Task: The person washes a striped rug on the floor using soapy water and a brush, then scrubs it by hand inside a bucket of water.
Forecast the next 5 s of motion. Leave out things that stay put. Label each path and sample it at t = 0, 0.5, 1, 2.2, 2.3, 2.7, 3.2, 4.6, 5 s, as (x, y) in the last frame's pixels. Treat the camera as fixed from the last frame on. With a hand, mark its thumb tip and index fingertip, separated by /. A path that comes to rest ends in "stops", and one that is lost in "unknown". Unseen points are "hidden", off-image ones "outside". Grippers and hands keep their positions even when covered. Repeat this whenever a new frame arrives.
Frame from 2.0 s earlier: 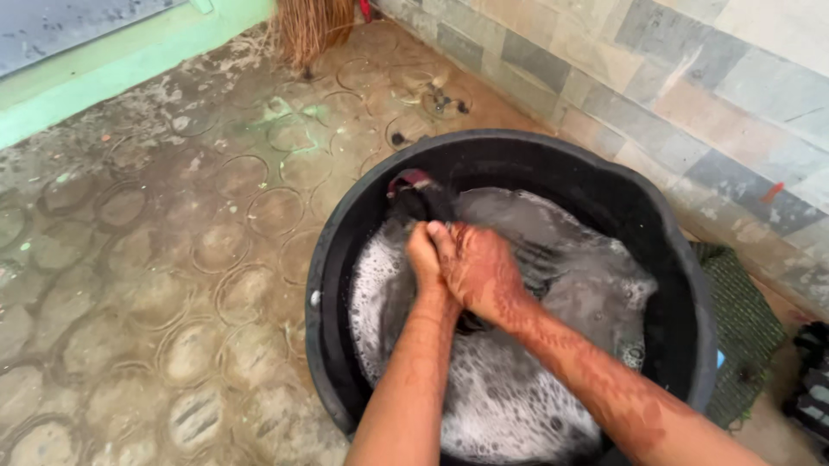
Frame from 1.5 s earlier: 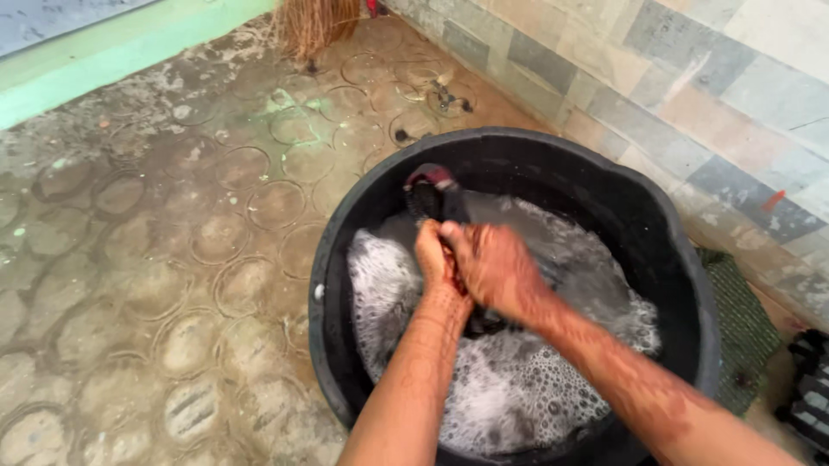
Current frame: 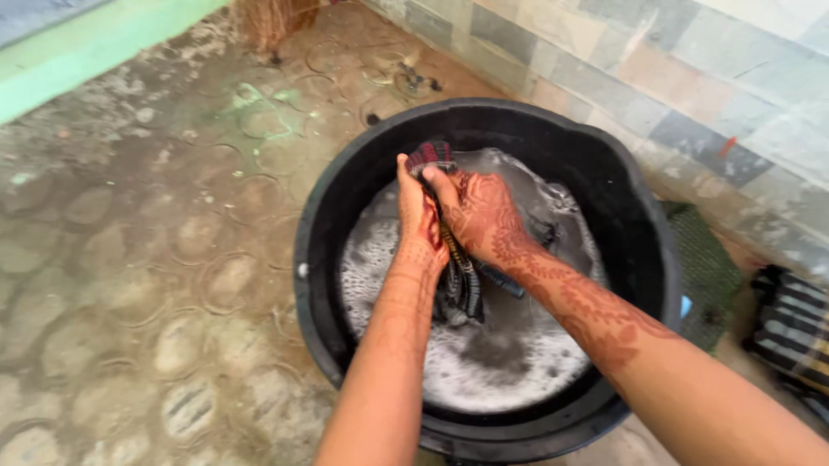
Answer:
dark striped rug: (448, 236) (461, 235) (463, 238) (458, 195) (439, 214) (465, 195) (452, 193) (453, 212) (451, 221)
left hand: (400, 159)/(441, 160) (397, 168)/(436, 175) (404, 170)/(452, 171) (417, 201)/(407, 198) (420, 194)/(427, 199) (404, 175)/(430, 170) (390, 171)/(432, 164) (408, 178)/(439, 168) (401, 171)/(427, 165)
right hand: (434, 169)/(446, 201) (434, 155)/(452, 198) (457, 152)/(480, 194) (485, 176)/(468, 158) (435, 205)/(438, 163) (401, 199)/(421, 168) (444, 174)/(465, 182) (453, 214)/(460, 195) (454, 219)/(460, 199)

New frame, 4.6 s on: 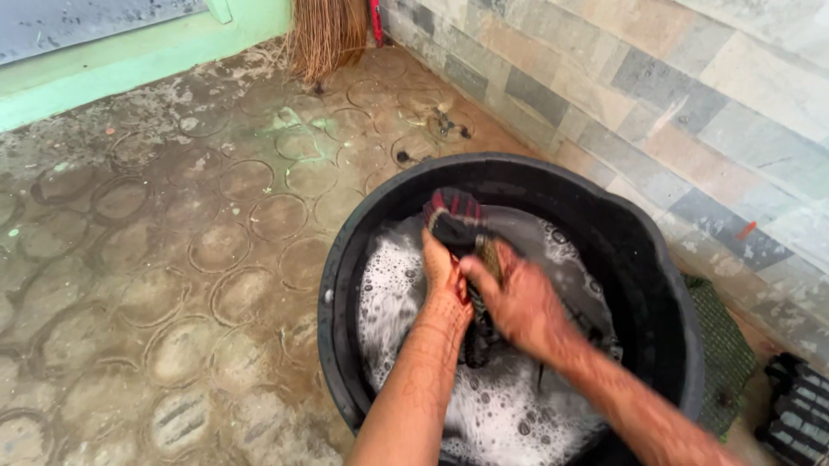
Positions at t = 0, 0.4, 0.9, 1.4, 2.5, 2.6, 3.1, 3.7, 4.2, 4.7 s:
dark striped rug: (471, 259) (469, 267) (487, 277) (495, 274) (464, 228) (472, 224) (472, 238) (545, 247) (563, 251) (539, 203)
left hand: (430, 221)/(461, 214) (424, 214)/(450, 211) (450, 218)/(480, 215) (478, 251)/(464, 276) (457, 209)/(424, 160) (484, 283)/(432, 185) (407, 221)/(409, 199) (502, 215)/(487, 139) (480, 243)/(481, 279) (508, 80)/(474, 83)
right hand: (473, 262)/(480, 244) (474, 267)/(480, 248) (497, 233)/(500, 230) (503, 304)/(506, 296) (478, 232)/(499, 184) (488, 210)/(492, 184) (521, 288)/(565, 299) (565, 175)/(570, 156) (610, 216)/(611, 207) (603, 218)/(606, 163)

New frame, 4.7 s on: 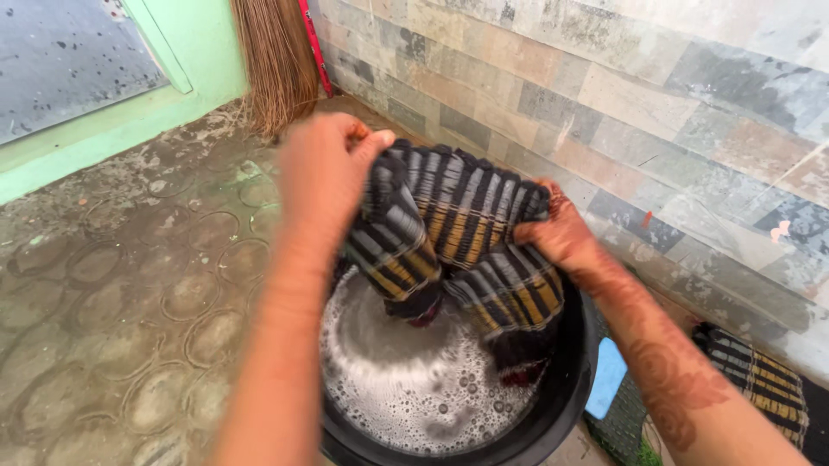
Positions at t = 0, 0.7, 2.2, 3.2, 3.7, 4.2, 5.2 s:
dark striped rug: (453, 233) (454, 357) (425, 334) (422, 326) (399, 313) (397, 339) (420, 331)
left hand: (394, 138)/(372, 141) (444, 407)/(401, 308) (426, 355)/(357, 304) (414, 223)/(400, 203) (365, 333)/(363, 277) (364, 351)/(362, 315) (401, 380)/(386, 330)
right hand: (521, 239)/(517, 191) (451, 331)/(447, 316) (434, 349)/(434, 313) (380, 332)/(385, 267) (421, 324)/(413, 288) (407, 372)/(393, 282) (479, 359)/(452, 308)

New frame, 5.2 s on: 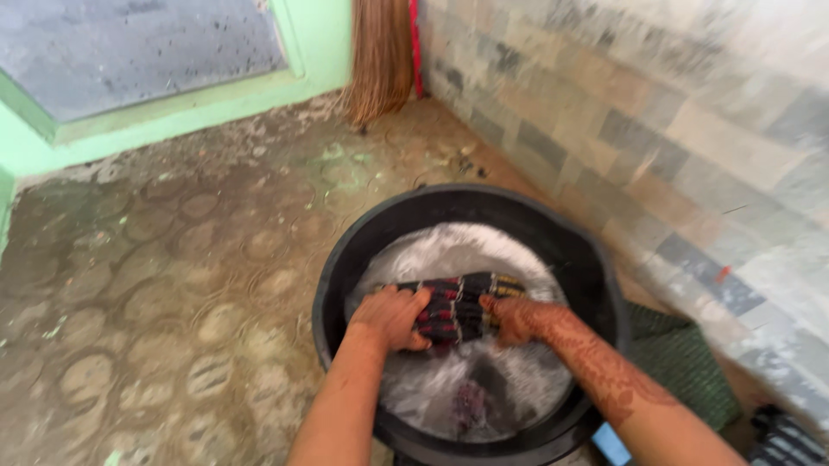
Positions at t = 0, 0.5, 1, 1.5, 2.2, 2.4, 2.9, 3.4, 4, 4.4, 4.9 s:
dark striped rug: (451, 311) (436, 330) (440, 323) (445, 313) (459, 342) (435, 332) (430, 341) (436, 338) (453, 348) (451, 305) (447, 242)
left hand: (425, 348)/(420, 301) (415, 356)/(415, 318) (413, 347)/(408, 330) (437, 241)/(414, 238) (449, 270)/(477, 303) (401, 272)/(443, 275) (404, 284)/(440, 285) (401, 290)/(445, 282) (453, 299)/(424, 293) (449, 306)/(436, 298) (450, 205)/(438, 207)
right hand: (502, 351)/(485, 299) (498, 347)/(487, 312) (481, 348)/(477, 325) (474, 247)/(470, 266) (473, 265)/(474, 279) (430, 291)/(447, 306) (421, 283)/(446, 296) (420, 271)/(442, 290) (459, 312)/(474, 303) (481, 349)/(489, 338) (471, 247)/(476, 220)

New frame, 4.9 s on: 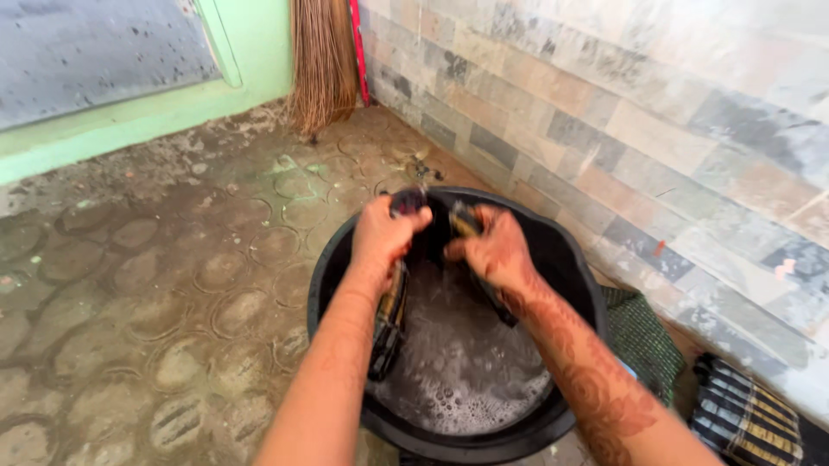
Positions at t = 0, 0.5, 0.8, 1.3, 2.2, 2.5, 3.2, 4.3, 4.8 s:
dark striped rug: (427, 252) (467, 204) (450, 268) (359, 315) (472, 292) (469, 271) (456, 251) (367, 294) (438, 337)
left hand: (428, 216)/(414, 219) (452, 93)/(436, 51) (443, 262)/(431, 223) (452, 306)/(447, 270) (440, 311)/(429, 306) (426, 239)/(412, 236) (399, 166)/(380, 155) (436, 341)/(416, 365) (439, 286)/(465, 319)
right hand: (452, 255)/(453, 228) (574, 105)/(595, 40) (491, 252)/(486, 230) (462, 313)/(463, 299) (495, 302)/(512, 275) (509, 260)/(518, 229) (535, 169)/(521, 145) (468, 300)/(477, 307) (468, 269)/(471, 289)

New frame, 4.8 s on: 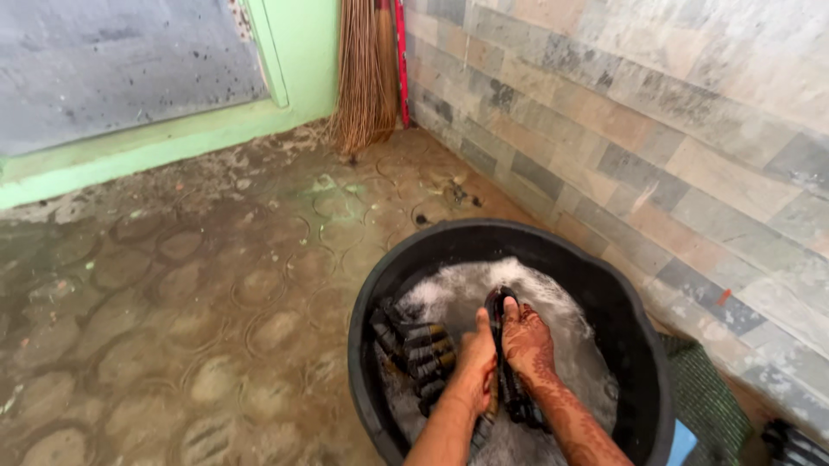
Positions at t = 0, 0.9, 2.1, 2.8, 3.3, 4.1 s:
dark striped rug: (473, 362) (476, 375) (479, 376) (487, 377) (488, 382) (492, 373)
right hand: (507, 294)/(508, 314) (489, 315)/(501, 330) (496, 332)/(506, 348) (494, 317)/(508, 331) (500, 335)/(508, 350) (503, 303)/(511, 324)

